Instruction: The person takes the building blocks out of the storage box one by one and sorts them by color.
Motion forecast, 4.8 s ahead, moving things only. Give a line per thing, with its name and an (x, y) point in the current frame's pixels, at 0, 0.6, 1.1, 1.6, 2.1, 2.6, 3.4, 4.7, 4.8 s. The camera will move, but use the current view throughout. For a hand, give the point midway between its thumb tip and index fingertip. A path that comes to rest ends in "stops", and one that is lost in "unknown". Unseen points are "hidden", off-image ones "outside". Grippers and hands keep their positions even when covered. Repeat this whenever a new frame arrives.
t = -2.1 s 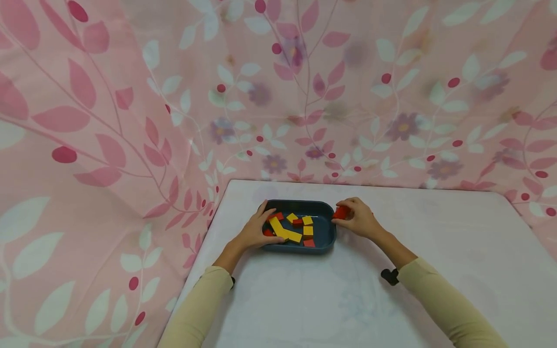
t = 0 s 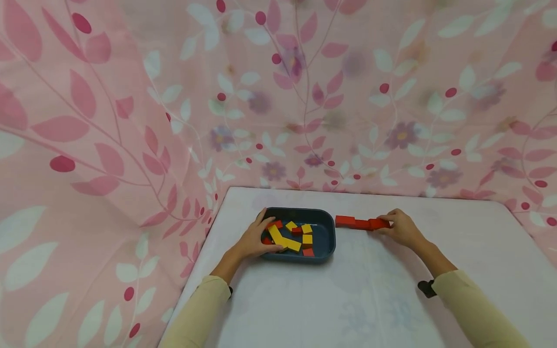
right hand: (377, 227) (386, 229) (384, 227) (385, 227) (384, 227) (383, 227) (381, 227) (369, 209) (357, 209)

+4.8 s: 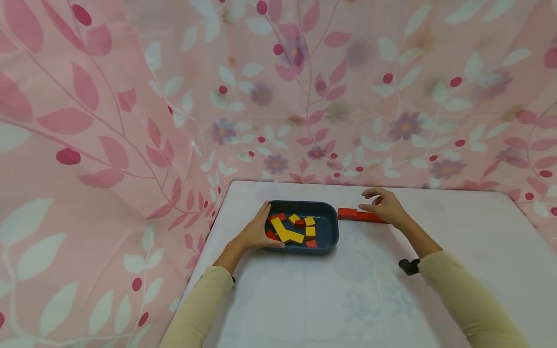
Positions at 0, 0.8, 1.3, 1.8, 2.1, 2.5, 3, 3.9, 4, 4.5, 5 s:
right hand: (360, 202) (303, 210) (285, 216) (278, 216) (278, 217) (278, 220) (278, 221) (280, 222) (280, 222) (283, 221) (285, 219)

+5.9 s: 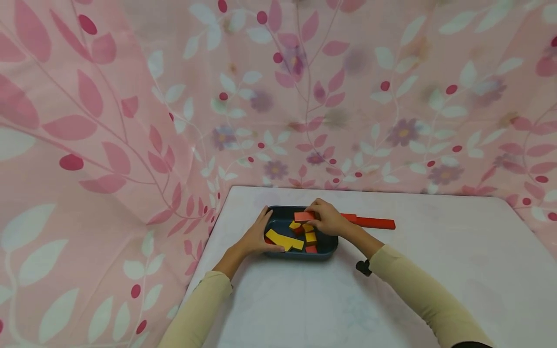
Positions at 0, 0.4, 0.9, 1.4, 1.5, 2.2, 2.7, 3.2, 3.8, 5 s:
orange-red rectangular block: (304, 217) (312, 217) (329, 216) (340, 217) (342, 217) (373, 219) (388, 219) (396, 222) (407, 226) (406, 224)
right hand: (304, 220) (313, 220) (328, 219) (340, 221) (342, 220) (375, 220) (389, 222) (397, 225) (410, 231) (406, 227)

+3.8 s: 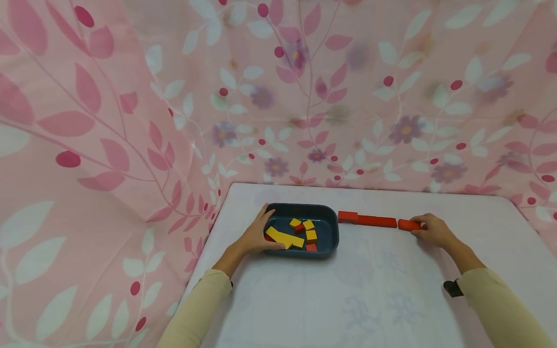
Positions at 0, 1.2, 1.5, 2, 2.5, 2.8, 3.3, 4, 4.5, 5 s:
right hand: (412, 229) (408, 226) (408, 226) (412, 225) (419, 216) (399, 210) (366, 209) (320, 217) (282, 236) (274, 246)

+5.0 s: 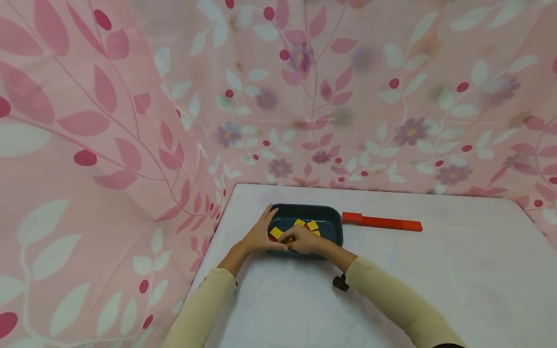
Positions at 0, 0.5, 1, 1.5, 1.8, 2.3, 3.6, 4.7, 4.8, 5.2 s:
red rectangular block: (272, 239) (272, 239) (275, 237) (277, 238) (278, 234) (279, 231) (298, 233) (342, 228) (347, 226) (370, 225)
long yellow block: (279, 235) (285, 234) hidden hidden hidden hidden (290, 232) stops
right hand: (277, 247) (278, 244) (275, 242) (275, 240) (275, 237) (278, 234) (297, 236) (342, 232) (348, 229) (370, 227)

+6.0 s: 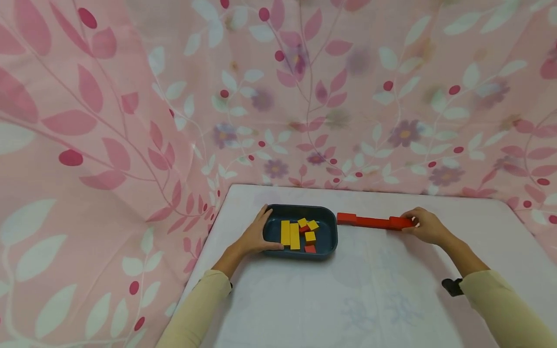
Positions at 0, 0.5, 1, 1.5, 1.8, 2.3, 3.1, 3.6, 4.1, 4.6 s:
red rectangular block: (401, 222) (417, 221) (428, 224) (427, 227) stops
right hand: (402, 227) (417, 226) (429, 230) (430, 232) (429, 231) (427, 230) (427, 229) (434, 223) (408, 210) (367, 216)

